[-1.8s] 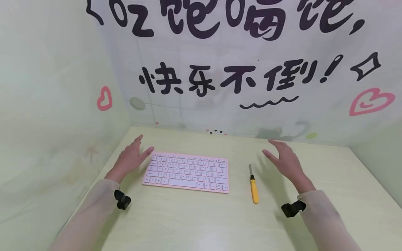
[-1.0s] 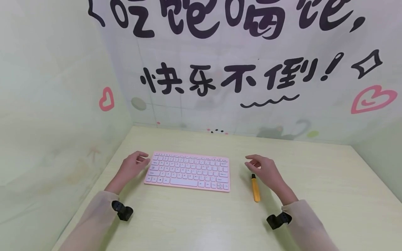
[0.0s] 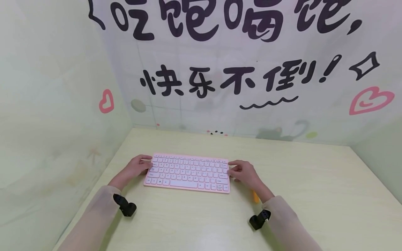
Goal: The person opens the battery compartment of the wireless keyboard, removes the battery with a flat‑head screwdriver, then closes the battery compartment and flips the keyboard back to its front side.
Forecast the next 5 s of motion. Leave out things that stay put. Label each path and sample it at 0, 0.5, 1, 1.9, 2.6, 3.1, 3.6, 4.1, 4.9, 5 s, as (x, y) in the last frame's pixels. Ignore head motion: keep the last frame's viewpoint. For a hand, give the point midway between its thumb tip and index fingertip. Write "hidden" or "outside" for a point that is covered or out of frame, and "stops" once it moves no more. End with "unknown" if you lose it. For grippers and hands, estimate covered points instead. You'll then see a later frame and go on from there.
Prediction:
pink wireless keyboard: (188, 173) (188, 173) (188, 173) (190, 167) (192, 165) (192, 164) (191, 161) (190, 157) (186, 152) (186, 152)
left hand: (152, 161) (152, 162) (152, 163) (150, 155) (151, 148) (152, 147) (149, 141) (148, 136) (145, 126) (145, 125)
right hand: (229, 169) (228, 168) (228, 168) (231, 163) (233, 162) (233, 163) (232, 161) (230, 159) (226, 160) (226, 159)

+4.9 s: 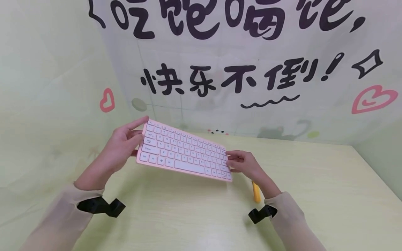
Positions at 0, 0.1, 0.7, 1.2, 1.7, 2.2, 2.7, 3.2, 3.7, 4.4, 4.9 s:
pink wireless keyboard: (187, 151) (187, 151) (182, 150) (179, 149) (180, 149) (181, 150) (182, 147) (183, 143) (186, 137) (195, 132) (200, 133)
left hand: (146, 125) (145, 124) (146, 124) (146, 124) (149, 126) (151, 129) (158, 128) (165, 124) (175, 117) (191, 109) (200, 106)
right hand: (227, 159) (227, 158) (213, 160) (190, 169) (185, 172) (187, 172) (191, 166) (195, 163) (199, 159) (204, 155) (207, 152)

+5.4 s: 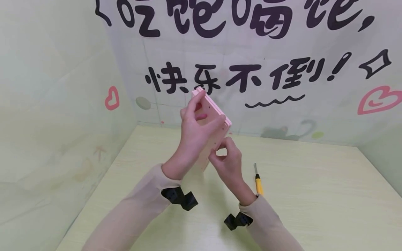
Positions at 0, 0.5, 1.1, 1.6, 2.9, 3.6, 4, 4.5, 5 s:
pink wireless keyboard: (209, 130) (214, 129) (218, 126) (222, 124) (225, 121) (228, 125) (227, 127) (226, 130) (219, 134)
small pink battery cover: hidden hidden (207, 96) (214, 93) (232, 85) (238, 89) (238, 92) (237, 95) (233, 100)
left hand: (214, 103) (216, 104) (207, 121) (196, 137) (184, 148) (184, 149) (182, 152) (180, 152) (174, 154)
right hand: (215, 150) (219, 147) (224, 144) (228, 142) (236, 136) (241, 136) (241, 137) (240, 138) (250, 136)

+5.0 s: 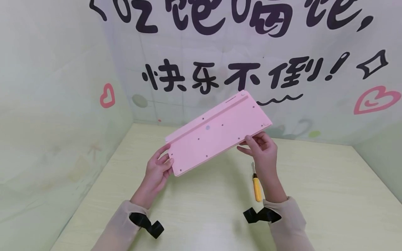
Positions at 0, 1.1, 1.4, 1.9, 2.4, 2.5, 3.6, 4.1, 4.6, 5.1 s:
pink wireless keyboard: (217, 133) (210, 147) (209, 154) (206, 160) (199, 164) (198, 164) (193, 173) stops
small pink battery cover: (232, 99) (233, 119) (233, 127) (233, 137) (227, 145) (227, 148) (221, 160) (220, 162) stops
left hand: (172, 153) (165, 158) (163, 160) (163, 161) (157, 160) (157, 161) (155, 165) (155, 167) stops
right hand: (248, 136) (259, 136) (255, 142) (248, 149) (241, 158) (239, 161) (233, 174) (232, 177) stops

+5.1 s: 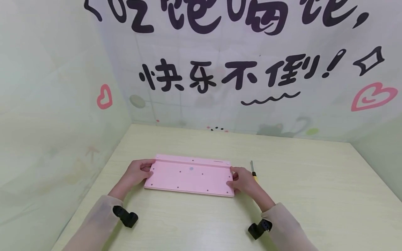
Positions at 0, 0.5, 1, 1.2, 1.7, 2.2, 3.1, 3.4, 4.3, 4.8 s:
left hand: (153, 168) (153, 169) (157, 165) (161, 162) (180, 155) (205, 159) (217, 164) stops

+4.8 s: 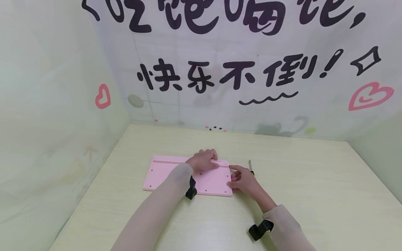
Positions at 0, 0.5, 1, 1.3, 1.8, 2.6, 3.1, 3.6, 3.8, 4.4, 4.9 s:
small pink battery cover: (217, 162) (217, 162) (217, 161) (217, 161) (216, 160) (212, 154) stops
left hand: (219, 164) (219, 163) (216, 162) (216, 162) (216, 159) (209, 152) stops

